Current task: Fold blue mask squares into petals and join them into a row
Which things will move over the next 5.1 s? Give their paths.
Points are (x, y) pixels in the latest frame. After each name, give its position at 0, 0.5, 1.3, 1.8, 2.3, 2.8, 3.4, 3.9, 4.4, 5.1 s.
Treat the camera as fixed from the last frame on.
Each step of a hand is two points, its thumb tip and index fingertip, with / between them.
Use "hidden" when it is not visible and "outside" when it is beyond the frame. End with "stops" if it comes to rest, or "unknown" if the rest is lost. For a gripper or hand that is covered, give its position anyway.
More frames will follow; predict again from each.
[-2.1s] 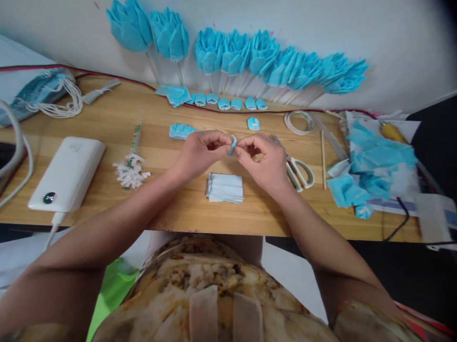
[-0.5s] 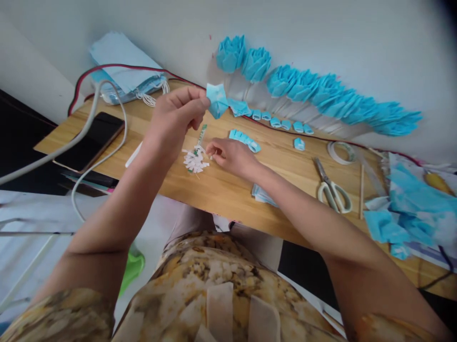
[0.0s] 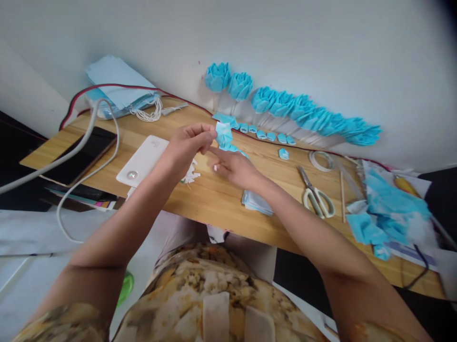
folded blue petal: (224, 135) (218, 120) (218, 139) (241, 160) (265, 147) (262, 155) (263, 164) (271, 161) (257, 167) (250, 162)
left hand: (218, 134)/(212, 142) (209, 119)/(208, 128) (212, 135)/(206, 144) (240, 158)/(235, 163) (262, 163)/(256, 156) (259, 160)/(253, 161) (258, 165)/(253, 166) (233, 155)/(240, 156) (232, 157)/(239, 159) (230, 161)/(234, 164)
right hand: (222, 166)/(205, 156) (209, 155)/(205, 162) (216, 143)/(209, 145) (247, 155)/(243, 157) (275, 146)/(272, 150) (278, 154)/(272, 154) (268, 156)/(269, 160) (276, 153)/(278, 157) (259, 160)/(262, 163) (253, 156)/(257, 160)

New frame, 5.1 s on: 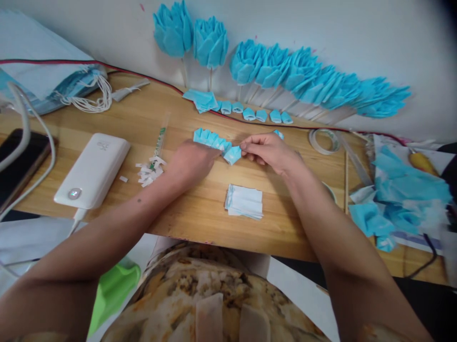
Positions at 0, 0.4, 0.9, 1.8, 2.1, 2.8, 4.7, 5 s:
folded blue petal: (233, 155) (231, 153) (230, 153) (231, 152) (231, 153) (229, 154) (261, 150) (287, 174)
row of joined blue petals: (212, 140) (212, 140) (212, 140) (210, 141) (210, 140) (210, 140) (234, 139) (250, 171)
left hand: (209, 156)/(216, 157) (209, 157)/(215, 158) (209, 156)/(216, 157) (220, 156)/(213, 163) (218, 156)/(211, 163) (218, 148)/(215, 156) unknown
right hand: (236, 147)/(241, 152) (238, 146)/(239, 150) (237, 145)/(238, 152) (238, 146)/(237, 152) (243, 141)/(237, 146) (237, 146)/(224, 153) (273, 142)/(268, 143) (313, 180)/(303, 192)

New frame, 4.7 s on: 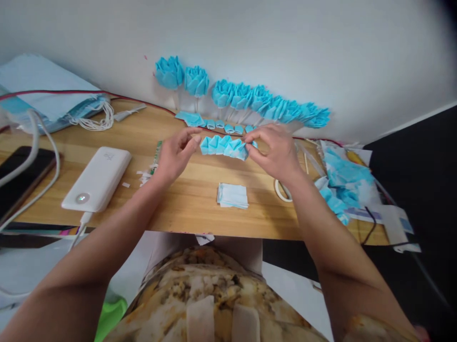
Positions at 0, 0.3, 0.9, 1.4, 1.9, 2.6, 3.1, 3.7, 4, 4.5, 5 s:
folded blue petal: (241, 150) (256, 160) (225, 158) (215, 158) (222, 155) stops
row of joined blue petals: (221, 146) (236, 167) (205, 151) (207, 153) (205, 150) stops
right hand: (248, 144)/(245, 145) (272, 162)/(267, 169) (222, 149)/(223, 140) (214, 151)/(212, 141) (240, 164)/(234, 160) (235, 164)/(222, 160) (243, 200)/(240, 203) (249, 202)/(243, 199) (251, 205)/(244, 199) (251, 195)/(249, 197) (241, 189)/(240, 186)

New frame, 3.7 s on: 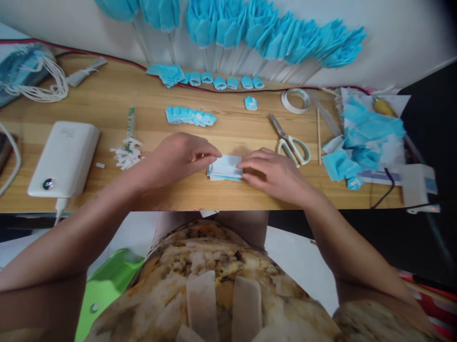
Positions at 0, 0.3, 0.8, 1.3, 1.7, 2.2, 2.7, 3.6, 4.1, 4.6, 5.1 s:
single blue and white mask square: (226, 166) (226, 166) (226, 166) (226, 166) (226, 166) (227, 168) (225, 170) (226, 169) (226, 174) (241, 184) (256, 146)
left hand: (215, 159)/(219, 163) (218, 153)/(221, 158) (231, 133)/(237, 138) (218, 139)/(223, 143) (217, 139)/(223, 142) (219, 140)/(224, 145) (231, 153)/(233, 158) (225, 152)/(225, 160) (225, 160)/(234, 155) (222, 156)/(234, 151) (235, 149)/(241, 144)
right hand: (244, 173)/(237, 170) (246, 176)/(239, 171) (246, 165)/(244, 167) (235, 159)/(234, 156) (235, 159)/(235, 160) (241, 158)/(240, 161) (239, 159)/(235, 163) (241, 159)/(241, 156) (238, 164)/(235, 167) (257, 186)/(259, 183) (262, 131)/(265, 132)

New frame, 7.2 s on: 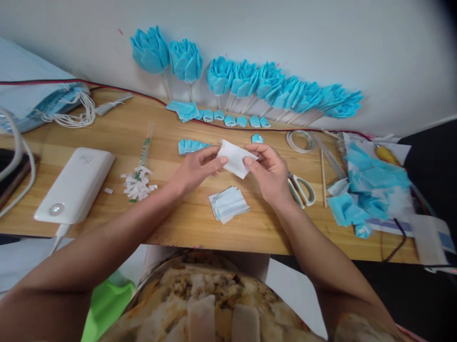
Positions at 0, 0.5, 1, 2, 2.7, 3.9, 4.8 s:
single blue and white mask square: (236, 159) (225, 158) (226, 157) (226, 153) (227, 155) (238, 152) (233, 164)
left hand: (234, 161)/(228, 160) (227, 157)/(220, 157) (230, 158)/(223, 157) (227, 154)/(219, 157) (224, 160)/(220, 158) (218, 145)/(210, 136) (227, 170)/(223, 175)
right hand: (243, 158)/(243, 149) (249, 156)/(247, 141) (234, 167)/(235, 169) (242, 155)/(242, 161) (235, 160)/(239, 165) (237, 163)/(236, 156) (235, 168)/(234, 159)

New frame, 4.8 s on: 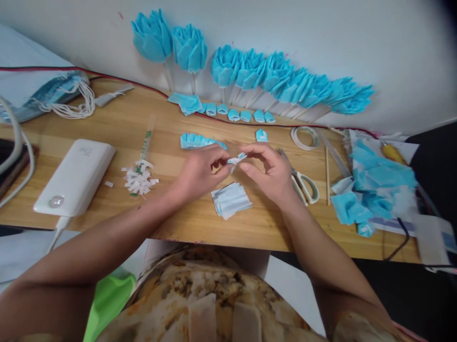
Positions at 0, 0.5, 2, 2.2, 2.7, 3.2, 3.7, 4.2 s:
single blue and white mask square: (237, 159) (237, 163) (240, 169) (238, 173) (233, 150) (234, 153) (234, 158) (242, 165)
left hand: (231, 164)/(227, 170) (234, 160)/(228, 160) (241, 173)/(232, 176) (239, 175)/(226, 183) (237, 152)/(224, 165) (236, 153)/(226, 166) (237, 158)/(223, 171) (240, 171)/(229, 181)
right hand: (240, 163)/(239, 154) (243, 159)/(246, 158) (241, 161)/(241, 143) (243, 158)/(241, 141) (247, 159)/(246, 133) (240, 160)/(243, 135) (249, 155)/(251, 128) (244, 161)/(245, 163)

